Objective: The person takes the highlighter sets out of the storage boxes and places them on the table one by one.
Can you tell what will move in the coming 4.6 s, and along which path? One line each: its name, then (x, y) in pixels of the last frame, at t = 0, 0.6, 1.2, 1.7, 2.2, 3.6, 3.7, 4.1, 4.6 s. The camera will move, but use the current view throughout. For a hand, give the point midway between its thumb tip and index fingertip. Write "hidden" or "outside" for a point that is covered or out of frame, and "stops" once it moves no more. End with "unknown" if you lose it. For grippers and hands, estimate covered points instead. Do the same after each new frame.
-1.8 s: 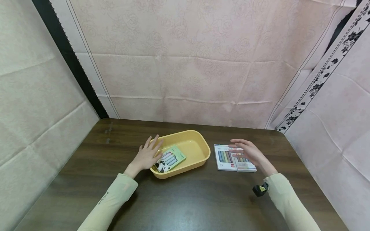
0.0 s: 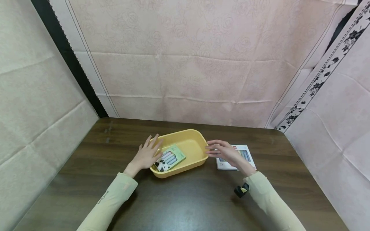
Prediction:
right hand: (208, 145) (200, 144) (195, 143) (192, 143) (188, 144) (185, 145) stops

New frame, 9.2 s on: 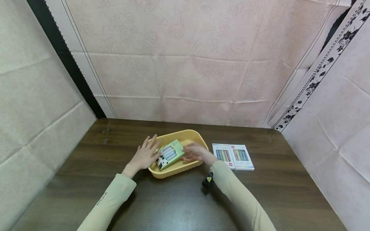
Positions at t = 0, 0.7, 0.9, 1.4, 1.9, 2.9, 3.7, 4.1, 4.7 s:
green panda highlighter box: (169, 154) (169, 153) (169, 153) (171, 152) (172, 151) (175, 150) (176, 150) (178, 148) (180, 148)
right hand: (181, 149) (180, 149) (180, 148) (180, 146) (182, 143) (185, 140) (187, 139) (189, 139) (191, 139)

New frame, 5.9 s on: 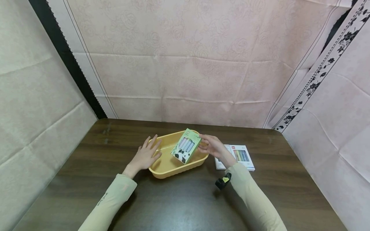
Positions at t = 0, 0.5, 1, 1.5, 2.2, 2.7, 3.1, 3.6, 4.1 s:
green panda highlighter box: (186, 146) (190, 144) (193, 143) (197, 143) (202, 144) (205, 144) (207, 145) (210, 146) (213, 147)
right hand: (198, 136) (201, 134) (204, 133) (208, 132) (212, 131) (215, 132) (217, 132) (220, 133) (223, 134)

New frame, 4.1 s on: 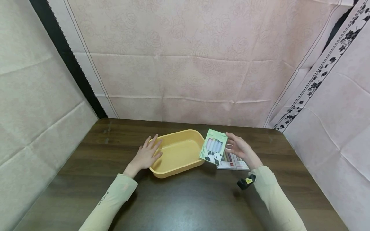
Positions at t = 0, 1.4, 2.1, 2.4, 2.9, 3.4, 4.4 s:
green panda highlighter box: (214, 147) (225, 148) (229, 149) (232, 150) (236, 151) (241, 152) (252, 152)
right hand: (224, 134) (235, 135) (239, 136) (241, 137) (245, 138) (250, 138) (261, 140)

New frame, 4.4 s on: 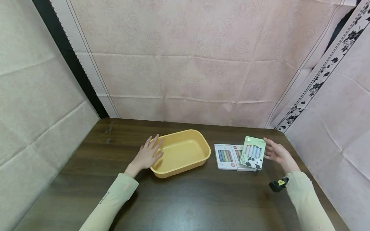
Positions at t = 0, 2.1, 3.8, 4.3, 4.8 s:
green panda highlighter box: (253, 153) (267, 157) (266, 158) (264, 158) (263, 157)
right hand: (262, 140) (274, 144) (269, 146) stops

